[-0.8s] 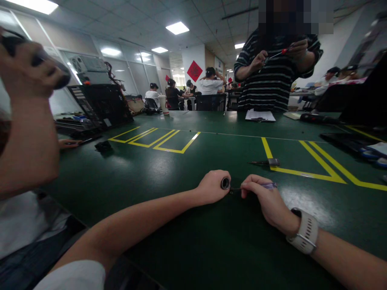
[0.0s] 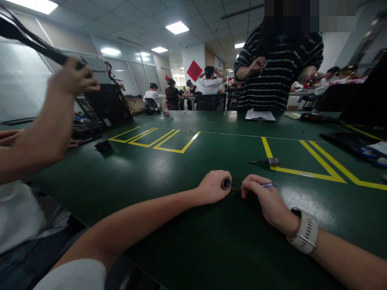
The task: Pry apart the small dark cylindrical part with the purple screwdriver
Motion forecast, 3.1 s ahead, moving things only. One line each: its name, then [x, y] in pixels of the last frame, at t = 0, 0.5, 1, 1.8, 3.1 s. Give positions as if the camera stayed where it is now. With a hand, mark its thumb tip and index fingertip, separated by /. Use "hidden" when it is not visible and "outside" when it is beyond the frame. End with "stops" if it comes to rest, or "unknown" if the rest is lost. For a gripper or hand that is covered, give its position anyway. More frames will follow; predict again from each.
purple screwdriver: [256, 187] [257, 187] [259, 185] [263, 182] [261, 181]
left hand: [230, 188]/[229, 186] [233, 193]/[233, 189] [232, 192]/[232, 190] [237, 186]/[228, 183] [242, 202]/[232, 190]
right hand: [242, 181]/[244, 192] [243, 180]/[244, 191] [246, 179]/[247, 188] [253, 174]/[254, 183] [249, 174]/[250, 181]

